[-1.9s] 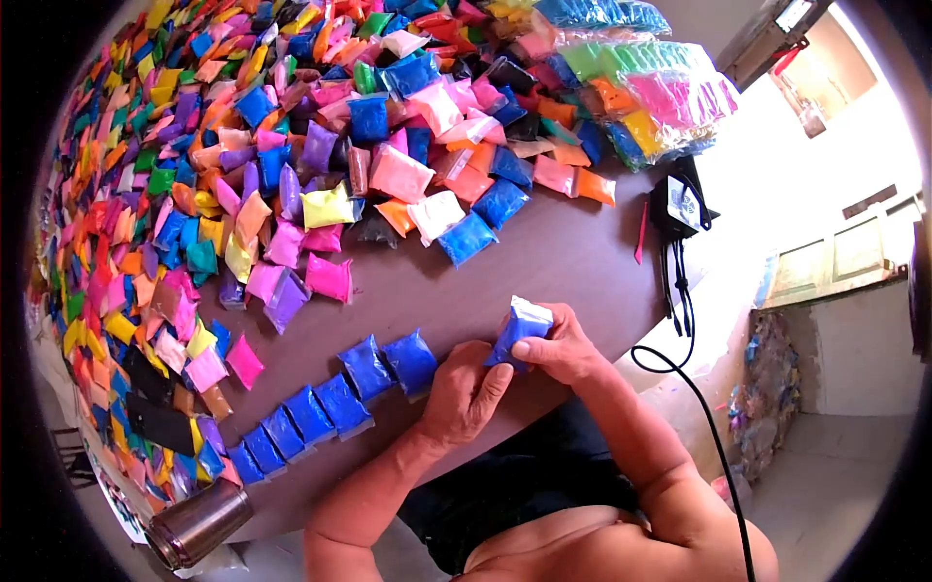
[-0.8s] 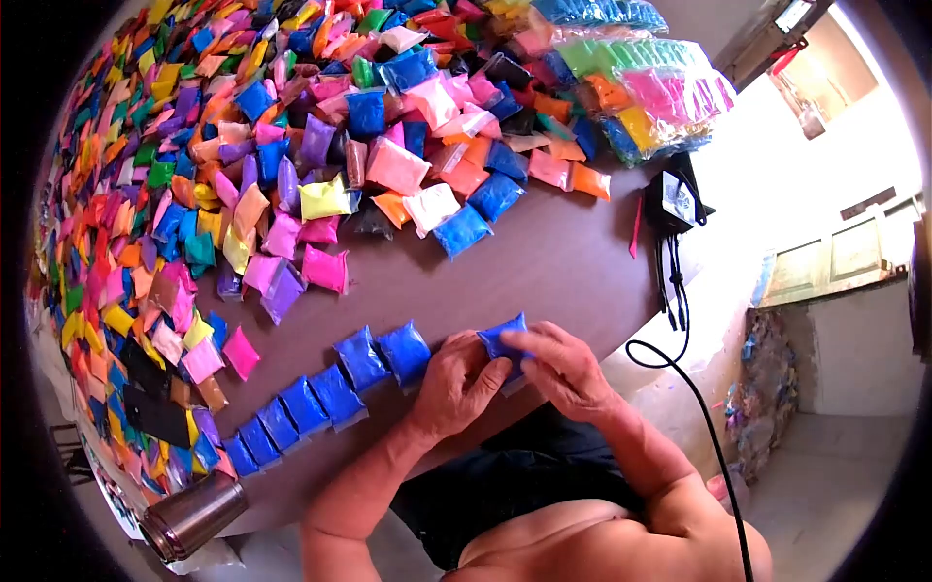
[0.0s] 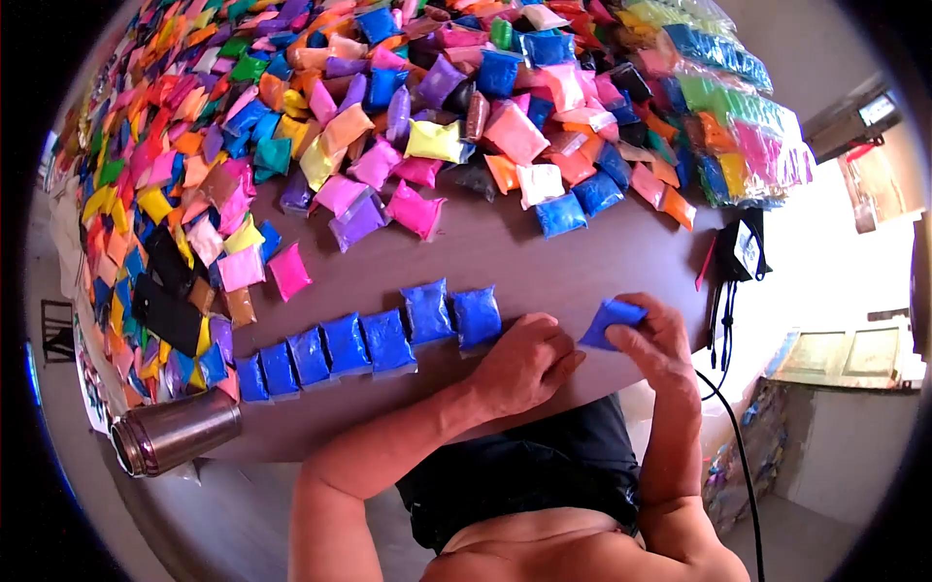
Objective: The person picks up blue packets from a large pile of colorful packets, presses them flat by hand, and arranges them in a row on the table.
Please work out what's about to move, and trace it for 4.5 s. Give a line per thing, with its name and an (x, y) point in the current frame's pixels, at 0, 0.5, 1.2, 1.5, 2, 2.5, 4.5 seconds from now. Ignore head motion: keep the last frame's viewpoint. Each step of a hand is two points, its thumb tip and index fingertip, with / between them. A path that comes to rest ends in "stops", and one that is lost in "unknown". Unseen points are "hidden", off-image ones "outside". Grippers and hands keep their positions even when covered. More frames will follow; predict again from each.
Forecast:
blue packet: (612, 324) (530, 305) (516, 290) (518, 288) (513, 276) hidden hidden
left hand: (579, 363)/(567, 356) (585, 402)/(574, 392) (583, 395)/(588, 364) (580, 394)/(587, 371) (581, 392)/(571, 383) (587, 374)/(594, 360) unknown
right hand: (610, 330)/(609, 308) (525, 306)/(522, 274) (490, 325)/(488, 267) (495, 322)/(493, 270) (480, 295)/(486, 258) (216, 251)/(193, 218) (224, 135)/(220, 113)

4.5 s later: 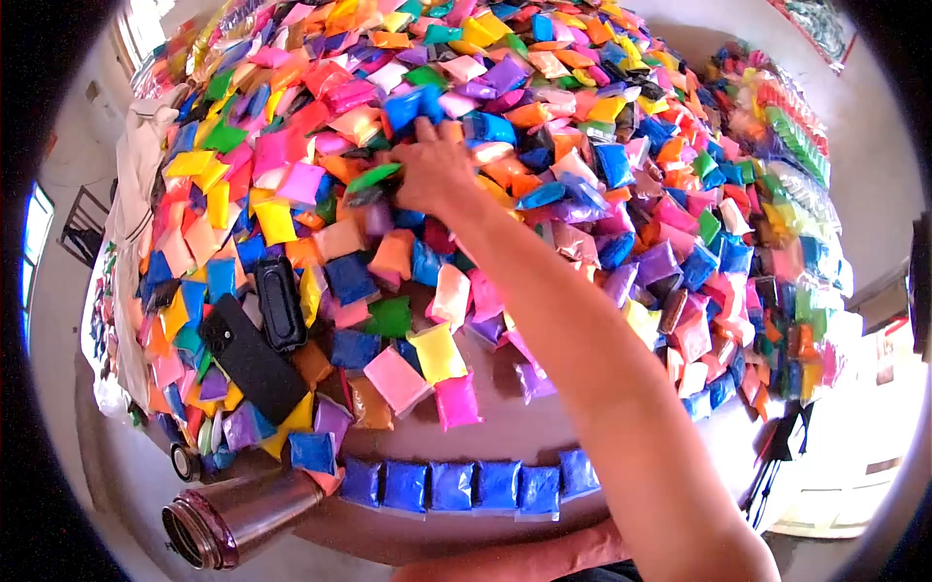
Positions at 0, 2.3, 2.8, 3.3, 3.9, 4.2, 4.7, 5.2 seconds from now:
blue packet: hidden hidden hidden (629, 121) (730, 390) (726, 488) (706, 513) (697, 508)
right hand: (404, 192)/(402, 159) (568, 102)/(561, 90) (553, 117)/(552, 110) (654, 134)/(632, 113) (722, 397)/(723, 374) (717, 499)/(722, 481) (711, 514)/(702, 505) (695, 511)/(691, 510)

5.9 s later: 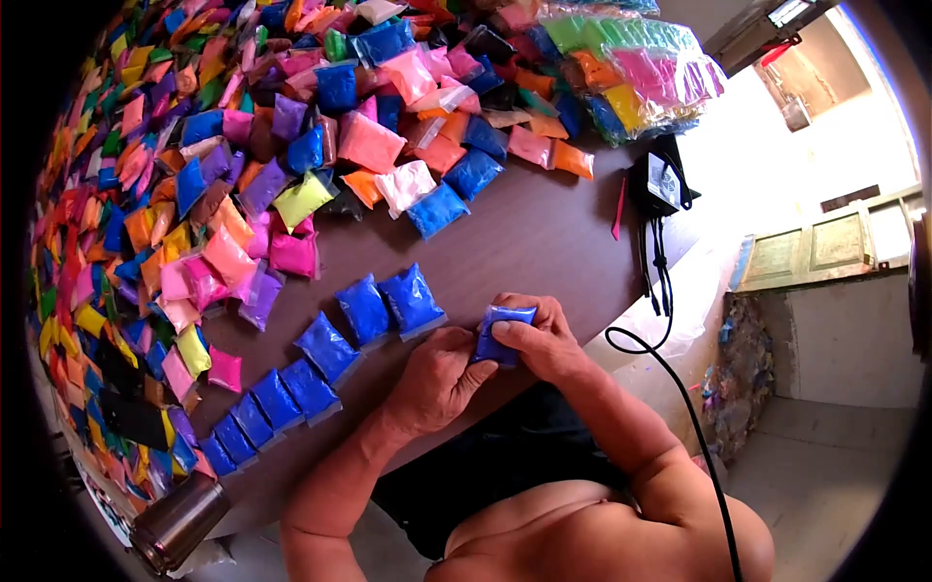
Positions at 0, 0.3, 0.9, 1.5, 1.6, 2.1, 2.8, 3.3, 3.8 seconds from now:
right hand: (496, 324)/(496, 333) (502, 314)/(499, 331) (499, 324)/(501, 336) (497, 318)/(491, 326) (498, 320)/(491, 326) (493, 321)/(492, 328) (497, 334)/(485, 325) (488, 344)/(482, 349) (496, 325)/(483, 330)

